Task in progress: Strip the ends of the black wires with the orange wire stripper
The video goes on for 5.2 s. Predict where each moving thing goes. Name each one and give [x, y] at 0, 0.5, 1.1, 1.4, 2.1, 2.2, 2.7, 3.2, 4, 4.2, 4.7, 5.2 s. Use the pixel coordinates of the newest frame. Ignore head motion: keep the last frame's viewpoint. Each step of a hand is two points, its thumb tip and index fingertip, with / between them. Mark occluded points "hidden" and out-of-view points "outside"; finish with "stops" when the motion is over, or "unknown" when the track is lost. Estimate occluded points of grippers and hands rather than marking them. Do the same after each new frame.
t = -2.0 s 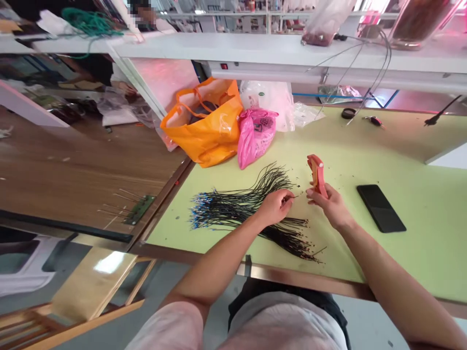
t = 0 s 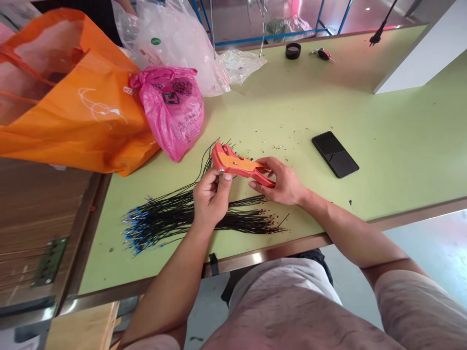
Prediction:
orange wire stripper: [241, 166] [236, 174] [231, 181] [233, 178] [242, 174] [241, 174] [243, 173] [243, 173] [243, 173] [242, 174] [235, 180] [234, 183]
black wire: [220, 176] [217, 168] [211, 174] [214, 170] [223, 167] [222, 166] [223, 166] [224, 167] [224, 167] [223, 167] [214, 174] [213, 177]
left hand: [231, 173]/[230, 177] [229, 175]/[220, 181] [234, 182]/[225, 173] [234, 181]/[228, 177] [239, 179]/[243, 174] [241, 179]/[243, 174] [239, 179]/[242, 172] [238, 179]/[242, 173] [239, 180]/[243, 173] [239, 179]/[244, 175] [234, 183]/[234, 174] [233, 181]/[231, 177]

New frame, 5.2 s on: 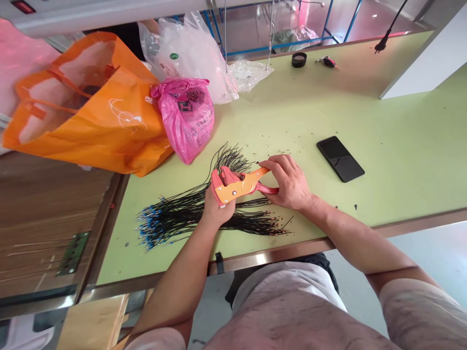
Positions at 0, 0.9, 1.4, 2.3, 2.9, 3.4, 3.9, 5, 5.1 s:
right hand: [255, 185]/[256, 165] [256, 186]/[259, 168] [256, 186]/[259, 169] [255, 188]/[267, 182] [255, 186]/[260, 168] [255, 187]/[258, 169] [255, 187]/[266, 181] [254, 188]/[259, 170] [254, 188]/[259, 170]

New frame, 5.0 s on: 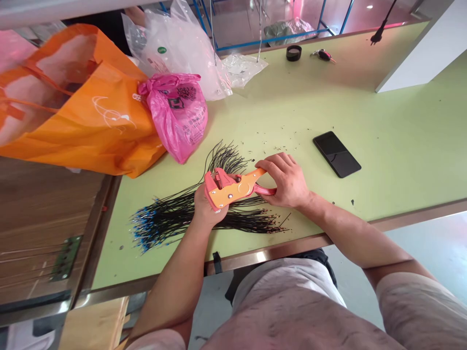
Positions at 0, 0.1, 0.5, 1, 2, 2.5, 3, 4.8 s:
left hand: [213, 172]/[223, 179] [212, 173]/[222, 179] [214, 173]/[222, 179] [215, 172]/[223, 177] [214, 173]/[223, 179] [211, 173]/[222, 181] [211, 176]/[227, 180] [231, 189]/[226, 182]

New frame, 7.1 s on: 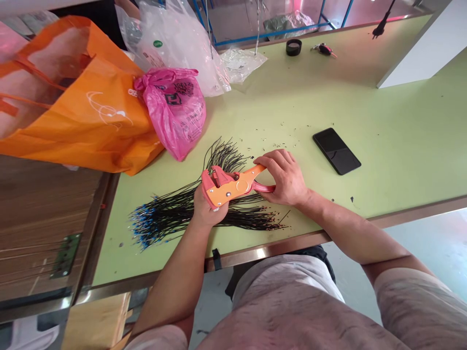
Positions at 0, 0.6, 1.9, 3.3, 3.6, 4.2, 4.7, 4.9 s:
orange wire stripper: [234, 186] [235, 186] [278, 125] [278, 115] [276, 116] [268, 128] [263, 138] [259, 143]
black wire: hidden [213, 179] [242, 171] [254, 192] hidden hidden hidden hidden
right hand: [248, 184]/[252, 163] [248, 185]/[253, 166] [267, 153]/[272, 150] [271, 142]/[277, 137] [270, 142]/[276, 138] [262, 153]/[267, 150] [257, 172]/[258, 162] [253, 179]/[256, 166]

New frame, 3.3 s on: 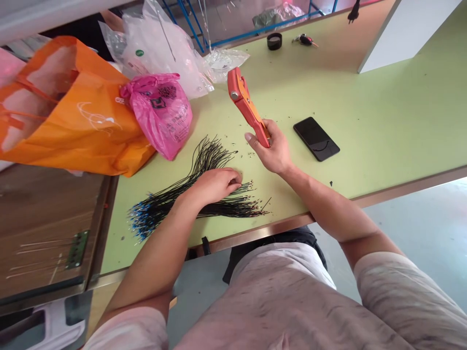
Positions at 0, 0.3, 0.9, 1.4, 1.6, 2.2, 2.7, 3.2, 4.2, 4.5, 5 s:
orange wire stripper: [247, 107] [246, 108] [243, 120] [240, 131] [235, 135] [233, 147] [242, 143] [249, 142] [247, 132] [249, 137] [252, 135]
left hand: [239, 184]/[239, 187] [237, 184]/[238, 187] [231, 175]/[235, 171] [231, 171]/[232, 170] [233, 171]/[233, 172] [234, 171]/[234, 173] [233, 168]/[233, 173] [236, 167]/[236, 173] stops
right hand: [242, 133]/[253, 129] [241, 133]/[253, 129] [238, 145]/[246, 142] [237, 163]/[239, 155] [231, 169]/[236, 159] [235, 166]/[236, 160] [229, 168]/[236, 158] [230, 166]/[239, 164] [233, 167]/[241, 157] [234, 165]/[242, 163] [235, 164]/[244, 162]

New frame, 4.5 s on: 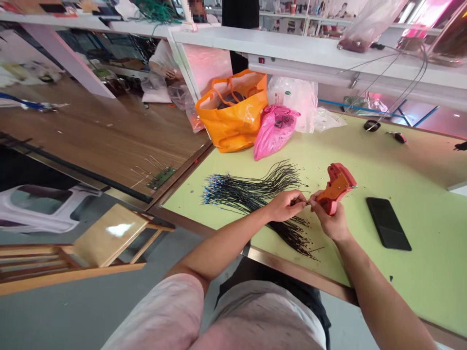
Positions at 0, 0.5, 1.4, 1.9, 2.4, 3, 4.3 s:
orange wire stripper: [335, 189] [338, 189] [336, 188] [335, 185] [329, 186] [323, 189] [331, 189]

